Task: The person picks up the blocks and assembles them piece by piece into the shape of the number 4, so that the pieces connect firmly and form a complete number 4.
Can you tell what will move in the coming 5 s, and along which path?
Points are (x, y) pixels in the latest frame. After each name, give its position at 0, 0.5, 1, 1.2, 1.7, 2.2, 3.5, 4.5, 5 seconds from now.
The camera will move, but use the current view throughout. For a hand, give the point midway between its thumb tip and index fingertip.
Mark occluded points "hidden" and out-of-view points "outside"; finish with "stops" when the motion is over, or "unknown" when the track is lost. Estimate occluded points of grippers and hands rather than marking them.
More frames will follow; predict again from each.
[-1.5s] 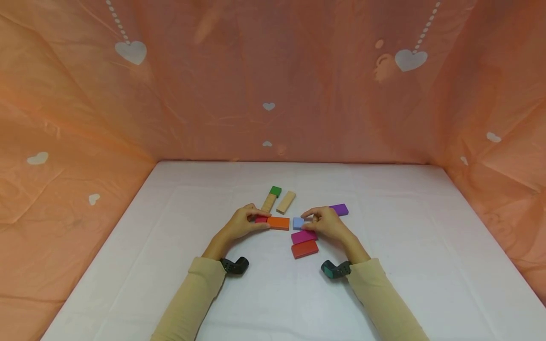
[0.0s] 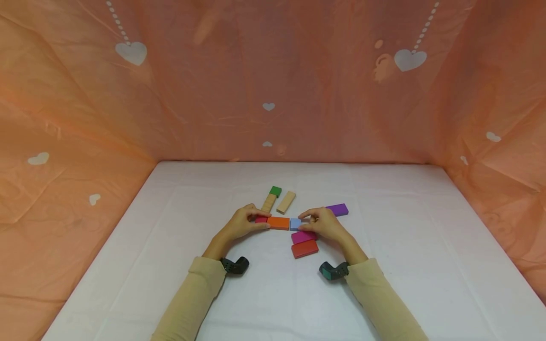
right hand: (295, 224) (295, 224) (295, 224) (296, 224) (295, 224) (298, 221) (330, 210) (337, 209) (337, 209)

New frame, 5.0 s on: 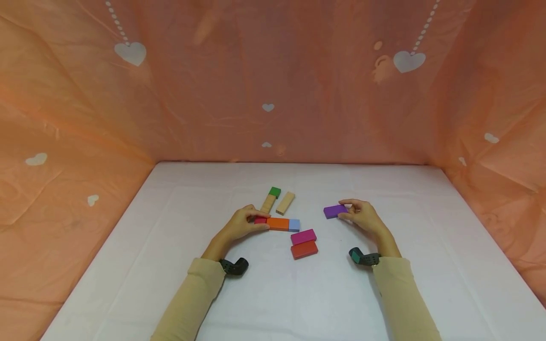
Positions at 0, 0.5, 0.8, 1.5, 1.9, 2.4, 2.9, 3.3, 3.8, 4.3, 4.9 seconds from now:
right hand: (337, 209) (337, 210) (336, 210) (336, 211) (337, 213) (336, 215) (336, 216) (335, 217) (334, 218) stops

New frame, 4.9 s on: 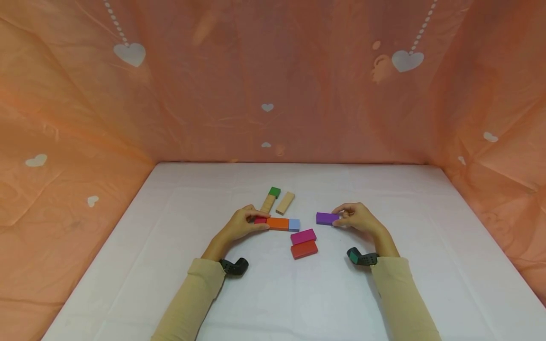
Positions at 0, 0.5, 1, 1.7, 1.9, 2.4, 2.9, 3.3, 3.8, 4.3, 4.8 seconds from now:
purple rectangular block: (328, 219) (327, 219) (325, 220) (323, 221) (323, 221) (321, 221) (320, 221) stops
right hand: (330, 219) (329, 219) (328, 220) (325, 222) (325, 222) (324, 222) (322, 223) stops

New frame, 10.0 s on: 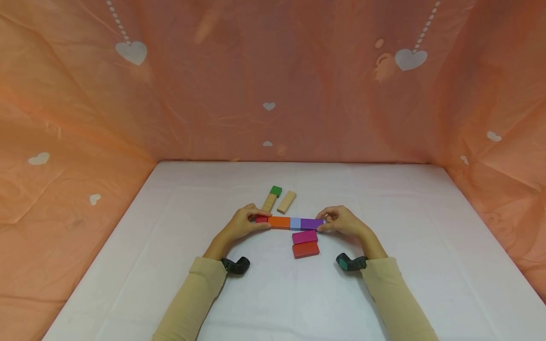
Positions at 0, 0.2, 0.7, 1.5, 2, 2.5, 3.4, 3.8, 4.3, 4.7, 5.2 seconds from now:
right hand: (314, 226) (315, 226) (314, 225) (314, 225) (312, 221) (304, 205) (295, 195) (293, 192) (291, 195) stops

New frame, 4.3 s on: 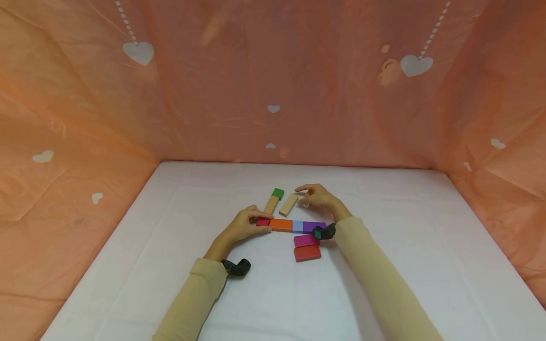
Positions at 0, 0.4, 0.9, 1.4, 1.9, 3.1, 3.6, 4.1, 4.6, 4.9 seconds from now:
plain wooden rectangular block: (288, 205) (288, 205) (289, 205) (289, 204) (292, 203) (294, 202) (297, 204) stops
right hand: (293, 197) (292, 197) (290, 199) (291, 200) (292, 200) (299, 200) (300, 203) stops

